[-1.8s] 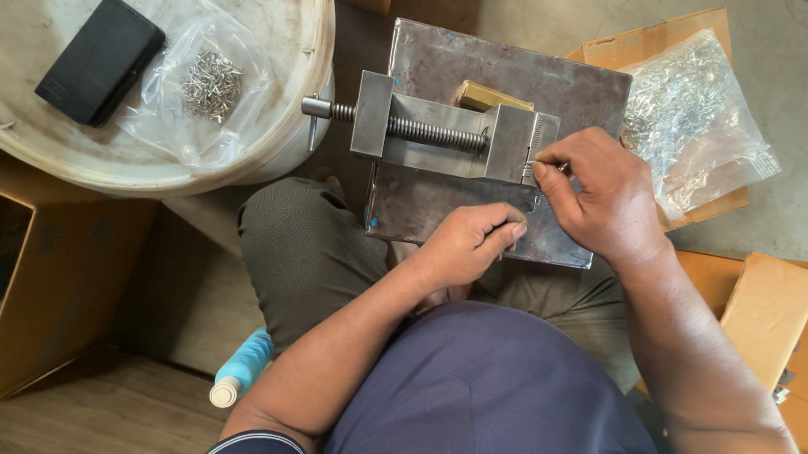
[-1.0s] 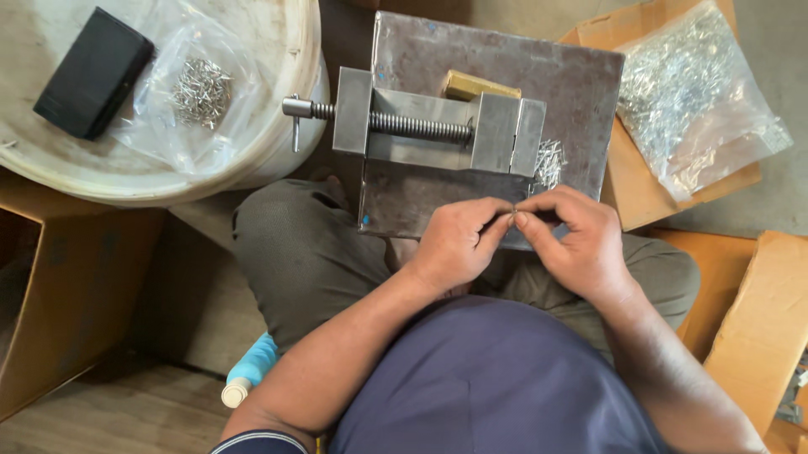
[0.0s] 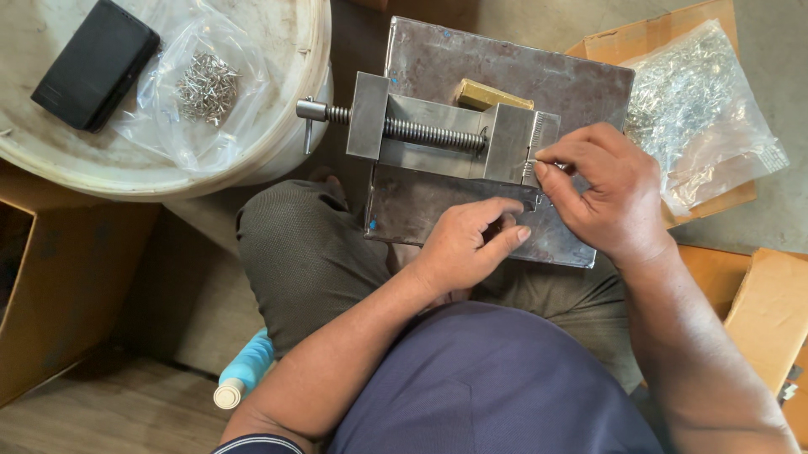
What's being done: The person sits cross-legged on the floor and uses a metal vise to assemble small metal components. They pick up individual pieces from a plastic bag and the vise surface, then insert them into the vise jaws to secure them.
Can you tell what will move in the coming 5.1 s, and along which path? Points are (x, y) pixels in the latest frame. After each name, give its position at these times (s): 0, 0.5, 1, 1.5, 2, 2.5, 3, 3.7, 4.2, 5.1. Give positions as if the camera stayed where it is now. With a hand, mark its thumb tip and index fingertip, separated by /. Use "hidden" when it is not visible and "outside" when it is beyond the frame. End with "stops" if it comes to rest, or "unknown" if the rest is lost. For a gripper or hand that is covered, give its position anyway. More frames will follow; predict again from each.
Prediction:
small metal pin: hidden (549, 207) (542, 212) (534, 217) (525, 222) (544, 167) (543, 167) hidden hidden hidden
small metal pin: hidden hidden hidden hidden hidden (533, 216) (533, 216) (533, 216) (534, 230) (546, 185)
left hand: (523, 234)/(520, 210) (516, 224)/(514, 210) (519, 234)/(516, 212) (529, 224)/(525, 220) (514, 218)/(514, 234) (523, 230)/(522, 218) (528, 232)/(527, 217) (512, 226)/(513, 216) (527, 234)/(528, 222) (529, 236)/(521, 235)
right hand: (542, 165)/(545, 155) (559, 213)/(563, 204) (532, 214)/(541, 205) (531, 217)/(532, 217) (534, 226)/(538, 218) (557, 173)/(564, 167) (555, 179)/(554, 167) (543, 223)/(547, 212) (548, 229)/(541, 231) (559, 189)/(567, 183)

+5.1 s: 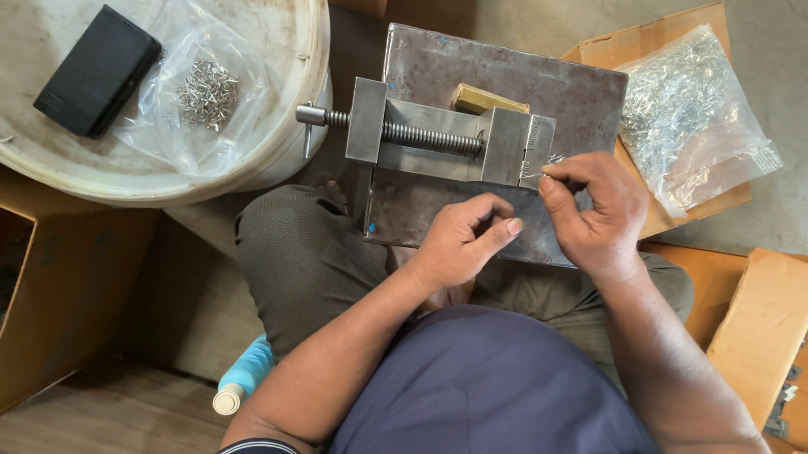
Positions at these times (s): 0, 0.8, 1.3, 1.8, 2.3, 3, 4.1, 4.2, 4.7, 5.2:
small metal pin: hidden hidden hidden hidden (526, 224) (530, 218) (525, 170) (525, 169) hidden hidden
small metal pin: hidden hidden hidden hidden hidden (521, 229) (519, 223) (520, 222) (515, 220) (526, 186)
left hand: (518, 225)/(511, 225) (517, 230)/(509, 225) (513, 226)/(505, 225) (517, 231)/(509, 228) (519, 225)/(520, 226) (514, 230)/(508, 242) (512, 223)/(508, 237) (513, 222)/(507, 238) (502, 216)/(501, 237) (499, 208)/(504, 213)
right hand: (545, 179)/(552, 172) (542, 184)/(544, 173) (581, 191)/(584, 176) (574, 181)/(577, 176) (541, 223)/(532, 225) (543, 219)/(542, 214) (535, 173)/(539, 169) (536, 174)/(539, 169) (522, 226)/(529, 214) (538, 191)/(545, 185)

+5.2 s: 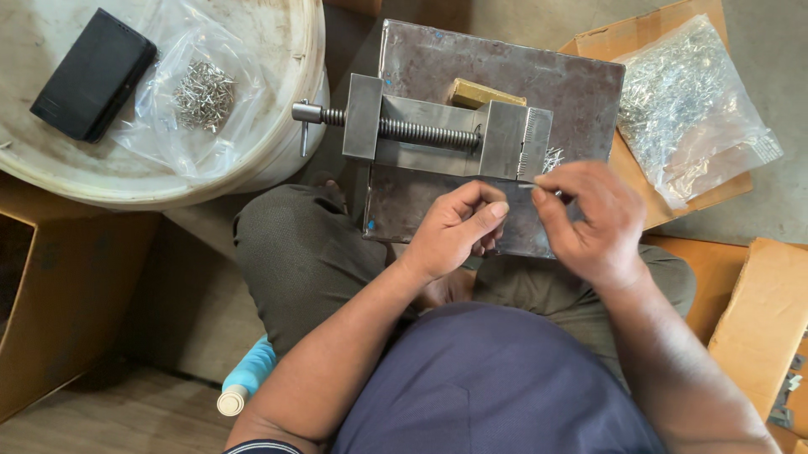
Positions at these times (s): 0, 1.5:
left hand: (499, 207)/(504, 212) (510, 233)/(516, 217)
right hand: (539, 190)/(545, 184) (554, 194)/(563, 174)

